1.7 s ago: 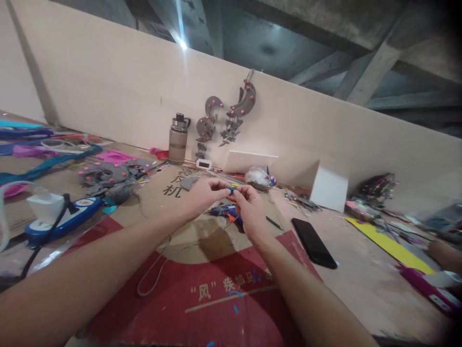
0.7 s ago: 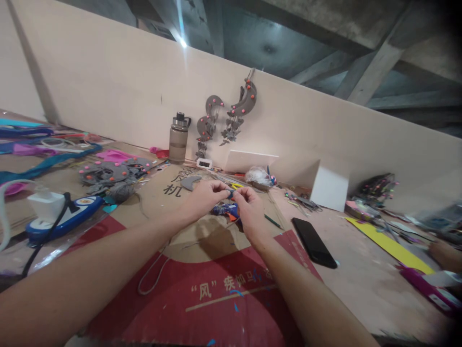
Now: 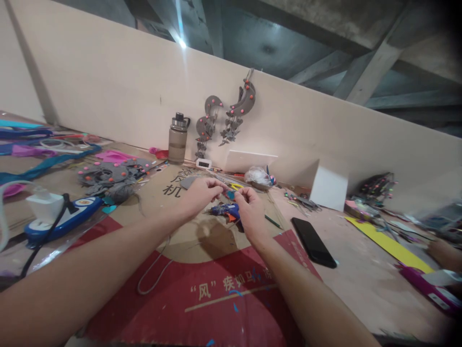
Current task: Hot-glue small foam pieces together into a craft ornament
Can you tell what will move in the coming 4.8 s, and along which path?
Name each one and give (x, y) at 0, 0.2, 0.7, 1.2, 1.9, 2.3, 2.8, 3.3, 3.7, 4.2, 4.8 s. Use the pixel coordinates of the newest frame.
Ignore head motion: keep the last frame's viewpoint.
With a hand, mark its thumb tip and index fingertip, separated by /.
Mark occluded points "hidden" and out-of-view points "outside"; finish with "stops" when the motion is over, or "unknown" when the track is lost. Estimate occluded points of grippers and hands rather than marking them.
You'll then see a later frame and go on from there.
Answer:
blue hot glue gun: (228, 209) (228, 209) (228, 209) (228, 209) (229, 211) (247, 181) (249, 183) (247, 189) (249, 187) (257, 188) (251, 186)
small blue foam piece with gray string: (231, 195) (232, 196) (230, 196) (196, 167) (203, 168) (204, 170) (217, 180) (231, 191) (231, 195) (218, 185) (231, 193)
left hand: (223, 190)/(229, 190) (224, 182)/(231, 190) (228, 196)/(230, 196) (196, 166)/(195, 167) (204, 167)/(202, 169) (205, 170)/(204, 172) (217, 179)/(216, 180) (229, 191)/(229, 192) (232, 194)/(227, 190) (220, 183)/(215, 197) (232, 193)/(230, 195)
right hand: (237, 192)/(237, 197) (237, 193)/(237, 198) (233, 195)/(233, 199) (220, 204)/(212, 205) (235, 223)/(237, 223) (239, 193)/(240, 185) (237, 190)/(240, 186) (231, 194)/(237, 191) (233, 193)/(239, 191) (242, 190)/(249, 192) (235, 193)/(240, 191)

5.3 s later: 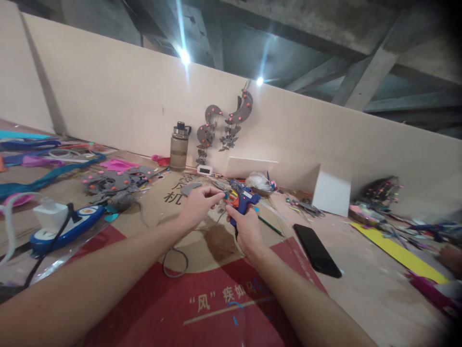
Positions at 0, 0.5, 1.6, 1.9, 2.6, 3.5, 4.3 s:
blue hot glue gun: (243, 198) (239, 200) (239, 200) (238, 199) (234, 194) stops
small blue foam piece with gray string: (226, 196) (225, 196) (224, 195) (218, 189) (212, 184) stops
left hand: (224, 195)/(223, 198) (224, 195)/(224, 198) (224, 194)/(222, 198) (217, 188)/(215, 192) (211, 183)/(211, 184) stops

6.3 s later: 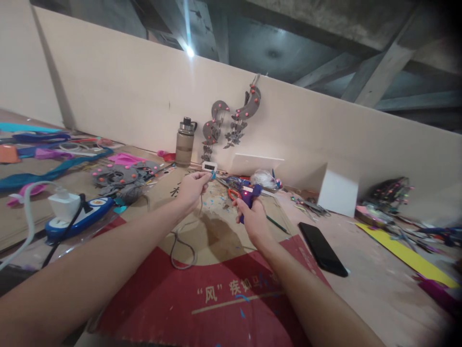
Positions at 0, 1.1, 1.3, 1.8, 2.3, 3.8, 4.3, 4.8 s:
blue hot glue gun: (247, 194) (236, 218) (236, 218) (236, 218) (236, 218) (236, 218) (237, 206) (250, 185)
small blue foam piece with gray string: (213, 175) (234, 189) (235, 193) (237, 196) (237, 201) (199, 168) (184, 150) (210, 169)
left hand: (214, 174)/(213, 178) (232, 189)/(232, 191) (234, 191)/(233, 195) (236, 197)/(239, 197) (237, 201)/(241, 201) (198, 165)/(196, 166) (181, 151)/(180, 151) (208, 167)/(205, 170)
right hand: (239, 199)/(238, 199) (239, 196)/(240, 193) (243, 194)/(242, 196) (243, 194)/(242, 196) (242, 195)/(239, 198) (238, 198)/(234, 206) (241, 219)/(243, 216) (241, 195)/(241, 190)

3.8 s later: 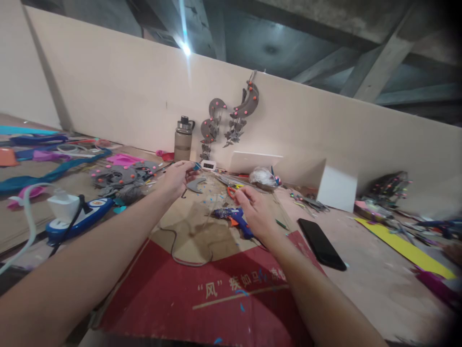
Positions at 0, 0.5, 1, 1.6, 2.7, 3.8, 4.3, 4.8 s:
blue hot glue gun: (234, 215) (237, 204) (248, 183) (241, 185) (244, 185) (232, 210) stops
small blue foam piece with gray string: (197, 167) (182, 150) (208, 167) (216, 175) (213, 174) (233, 188) (233, 190) (234, 193)
left hand: (196, 164)/(194, 165) (179, 151)/(178, 151) (206, 166)/(203, 169) (216, 173)/(213, 176) (213, 172)/(211, 175) (230, 187)/(232, 187) (231, 188)/(232, 189) (234, 191)/(234, 192)
right hand: (237, 196)/(233, 204) (241, 217)/(242, 214) (240, 192)/(239, 188) (236, 196)/(236, 190) (239, 196)/(236, 195) (237, 192)/(239, 194) (239, 191)/(238, 198) (241, 192)/(242, 194)

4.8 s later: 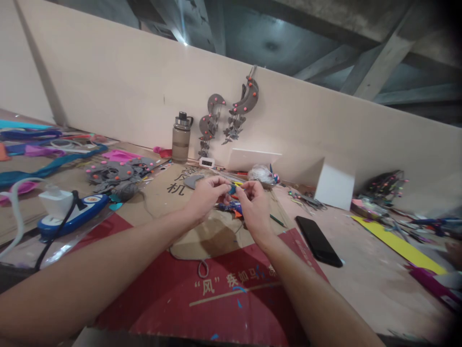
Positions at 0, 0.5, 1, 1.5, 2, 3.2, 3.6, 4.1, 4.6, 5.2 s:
blue hot glue gun: (232, 206) (232, 206) (232, 206) (232, 206) (232, 206) (235, 208) (254, 175) (243, 181) (239, 182) (238, 183)
small blue foam piece with gray string: (232, 190) (238, 192) (231, 193) (234, 195) (230, 193) (202, 161) (204, 165) (212, 170) (214, 172) (215, 173)
left hand: (233, 188)/(232, 189) (230, 194)/(236, 191) (229, 193)/(230, 196) (233, 194)/(232, 199) (230, 193)/(230, 197) (201, 162)/(200, 165) (204, 165)/(202, 168) (210, 171)/(209, 174) (214, 172)/(213, 175) (215, 174)/(215, 177)
right hand: (239, 188)/(240, 190) (243, 189)/(241, 193) (236, 192)/(233, 194) (238, 191)/(237, 196) (236, 193)/(233, 193) (237, 217)/(240, 219) (248, 189)/(247, 184) (239, 191)/(237, 187) (235, 193)/(234, 187) (235, 193)/(234, 185)

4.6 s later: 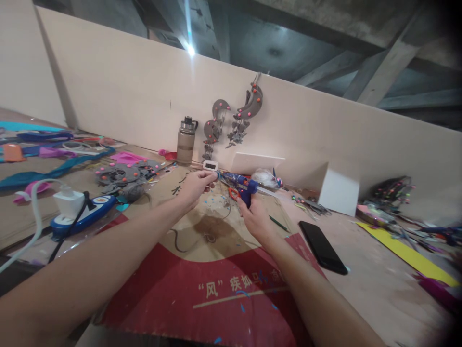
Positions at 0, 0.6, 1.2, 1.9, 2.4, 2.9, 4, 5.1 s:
blue hot glue gun: (243, 186) (243, 187) (250, 192) (236, 205) (236, 205) (236, 205) (236, 205) (243, 205)
small blue foam piece with gray string: (219, 175) (220, 176) (213, 175) (234, 188) (237, 191) (238, 195) (227, 192) (203, 160)
left hand: (218, 176)/(218, 179) (219, 177)/(219, 180) (213, 175)/(212, 179) (230, 188)/(231, 190) (234, 191)/(233, 195) (236, 194)/(237, 198) (223, 190)/(225, 192) (203, 162)/(200, 162)
right hand: (239, 197)/(238, 190) (239, 197)/(238, 189) (245, 198)/(244, 198) (240, 195)/(244, 186) (244, 192)/(243, 194) (243, 192)/(241, 194) (237, 199)/(233, 198) (244, 210)/(250, 216)

